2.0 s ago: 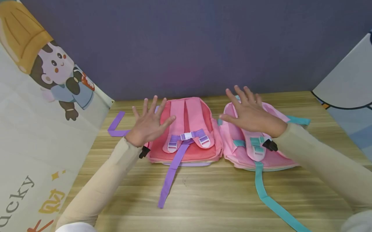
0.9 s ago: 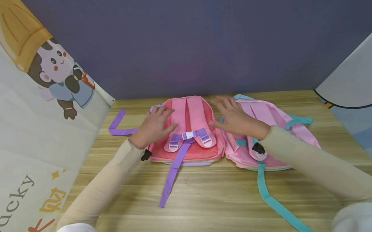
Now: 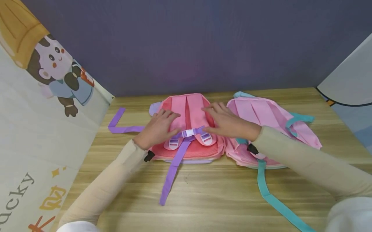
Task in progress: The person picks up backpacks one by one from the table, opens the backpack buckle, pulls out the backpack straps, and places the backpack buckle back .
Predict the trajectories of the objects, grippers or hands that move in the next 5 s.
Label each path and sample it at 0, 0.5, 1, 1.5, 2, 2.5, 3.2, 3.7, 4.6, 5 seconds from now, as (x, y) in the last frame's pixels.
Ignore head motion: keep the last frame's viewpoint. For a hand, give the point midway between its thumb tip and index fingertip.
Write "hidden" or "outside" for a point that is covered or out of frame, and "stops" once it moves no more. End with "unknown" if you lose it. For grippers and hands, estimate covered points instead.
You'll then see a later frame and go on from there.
left hand: (182, 124) (185, 126) (187, 131) (189, 135) (190, 136) (189, 136) stops
right hand: (205, 120) (201, 125) (200, 130) (201, 133) (197, 135) (194, 134) stops

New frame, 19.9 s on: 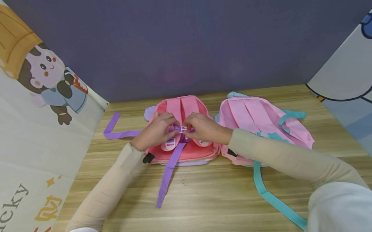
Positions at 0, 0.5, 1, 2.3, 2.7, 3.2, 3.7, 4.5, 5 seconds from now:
left hand: (180, 131) (179, 130) (179, 133) (178, 129) (180, 130) (180, 132) (179, 131) (174, 127) (174, 124)

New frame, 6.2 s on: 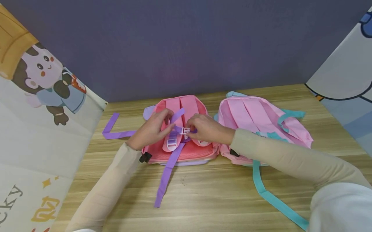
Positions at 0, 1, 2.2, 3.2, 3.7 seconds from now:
coral pink backpack with purple straps: (182, 130) (182, 130) (182, 130) (172, 135) (172, 135)
left hand: (175, 123) (180, 134) (184, 140) (173, 144) (174, 144)
right hand: (188, 134) (190, 132) (202, 130) (195, 139) (198, 137)

